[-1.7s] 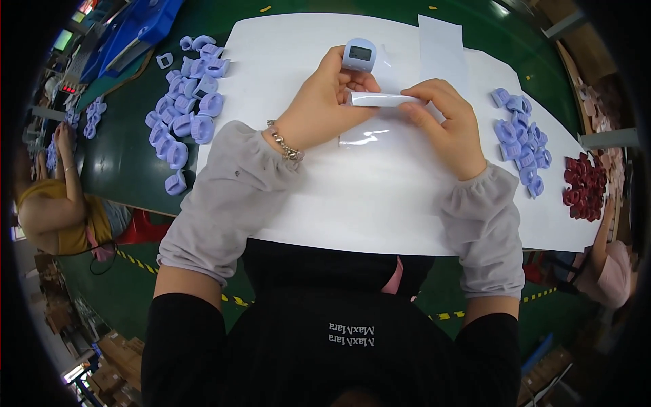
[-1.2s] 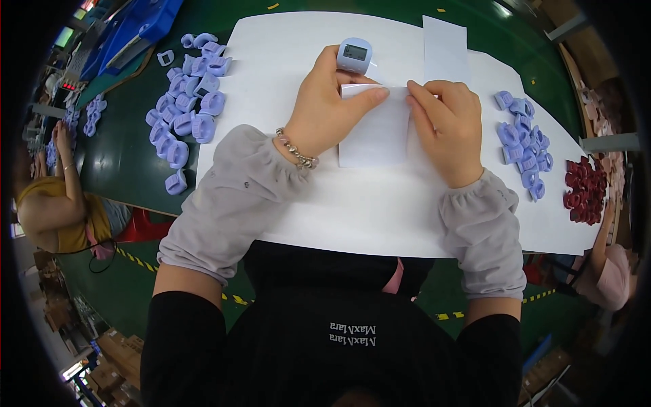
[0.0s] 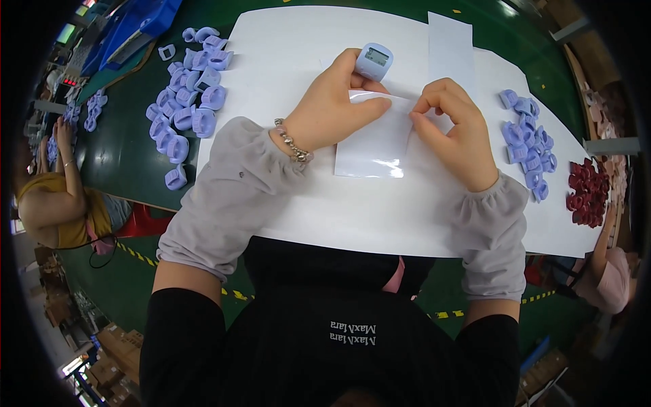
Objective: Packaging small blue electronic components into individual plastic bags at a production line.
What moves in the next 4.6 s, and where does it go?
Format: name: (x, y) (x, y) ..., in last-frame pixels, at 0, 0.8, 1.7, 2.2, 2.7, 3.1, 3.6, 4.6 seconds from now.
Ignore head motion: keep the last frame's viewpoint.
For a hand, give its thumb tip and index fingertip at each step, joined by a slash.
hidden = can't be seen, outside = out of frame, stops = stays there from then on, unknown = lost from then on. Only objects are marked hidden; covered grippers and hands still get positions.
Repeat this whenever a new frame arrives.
light blue digital counter: (374, 61) (399, 84) (515, 111) hidden hidden hidden hidden hidden
light blue digital counter: (203, 122) (203, 122) (307, 94) (385, 86) (418, 87) (414, 88) (400, 74) (388, 62)
glossy white film sheet: (374, 130) (401, 174) (401, 174) (401, 174) (401, 174) (401, 174) (401, 174) (402, 144)
left hand: (388, 102)/(378, 69) (397, 96)/(402, 84) (311, 93)/(298, 84) (365, 110)/(370, 87) (406, 115)/(419, 91) (401, 104)/(413, 92) (400, 94)/(402, 80) (399, 105)/(387, 67)
right hand: (420, 119)/(422, 113) (428, 112)/(429, 108) (503, 111)/(506, 79) (414, 119)/(399, 96) (412, 111)/(411, 76) (416, 120)/(416, 75) (418, 153)/(408, 122) (422, 113)/(424, 105)

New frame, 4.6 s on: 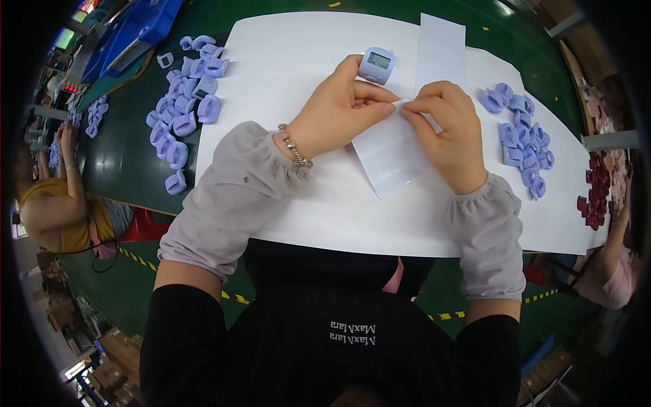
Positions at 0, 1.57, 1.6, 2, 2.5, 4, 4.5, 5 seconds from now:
light blue digital counter: (376, 65) (413, 93) (415, 95) (460, 99) (497, 137) stops
light blue digital counter: (209, 109) (209, 109) (209, 109) (209, 109) (347, 71) (404, 86) (385, 68) (369, 56)
glossy white film sheet: (392, 146) (397, 174) (397, 174) (397, 174) (397, 174) (397, 174) (394, 146) (390, 120)
left hand: (390, 107)/(378, 70) (406, 116)/(410, 100) (406, 116)/(410, 101) (351, 102)/(343, 75) (335, 79)/(336, 74) (396, 104)/(408, 95) (395, 98)/(394, 83) (391, 92)/(381, 62)
right hand: (413, 114)/(415, 106) (426, 101)/(426, 87) (423, 101)/(422, 85) (449, 102)/(454, 86) (384, 125)/(383, 79) (411, 116)/(406, 72) (414, 131)/(411, 114) (415, 102)/(411, 90)

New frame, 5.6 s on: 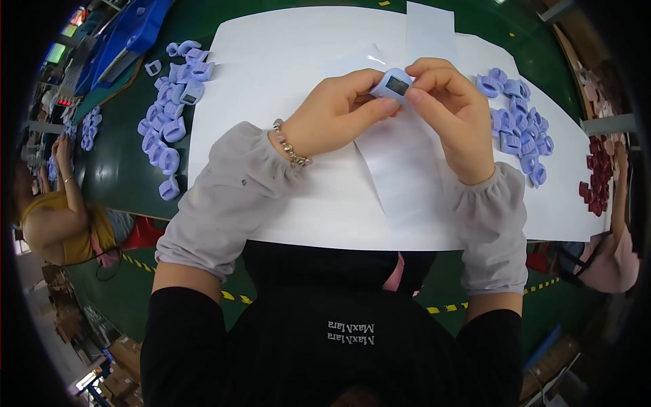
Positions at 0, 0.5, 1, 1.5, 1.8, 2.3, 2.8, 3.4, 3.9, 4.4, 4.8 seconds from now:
light blue digital counter: (393, 85) (394, 89) (395, 91) (401, 95) (523, 94) (522, 91) stops
light blue digital counter: (192, 92) (192, 92) (192, 92) (192, 92) (248, 79) (370, 75) (401, 61) (400, 65) (400, 67) (405, 69) (408, 74)
left hand: (386, 107)/(396, 89) (392, 111)/(398, 97) (389, 115)/(399, 96) (396, 122)/(401, 99) (244, 67)/(229, 54) (365, 89)/(363, 65) (387, 72)/(385, 61) (390, 80)/(400, 65) (393, 84)/(402, 68) (394, 84)/(405, 71) (396, 88)/(410, 79)
right hand: (413, 97)/(416, 91) (409, 101)/(412, 97) (407, 102)/(413, 95) (403, 101)/(397, 83) (499, 80)/(510, 66) (388, 93)/(378, 62) (406, 78)/(402, 45) (411, 84)/(407, 54) (412, 87)/(405, 56) (412, 92)/(406, 56) (412, 94)/(406, 62)

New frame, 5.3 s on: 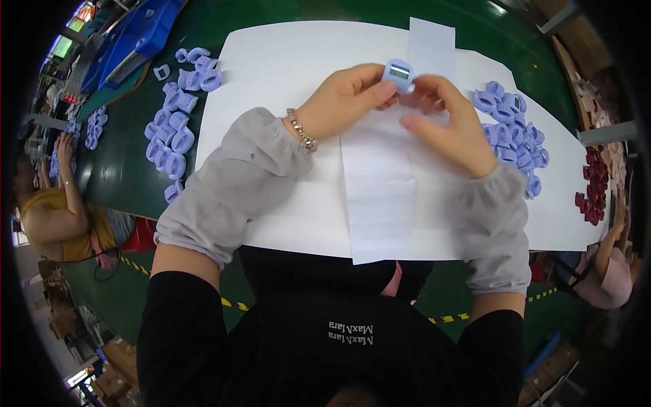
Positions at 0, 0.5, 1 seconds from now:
light blue digital counter: (398, 75) (370, 50) (379, 56)
glossy white film sheet: (379, 185) (391, 117) (393, 121)
left hand: (391, 88)/(400, 83) (389, 79)/(383, 61) (397, 97)/(383, 61)
right hand: (410, 126)/(410, 87) (413, 108)/(414, 91) (416, 96)/(411, 84)

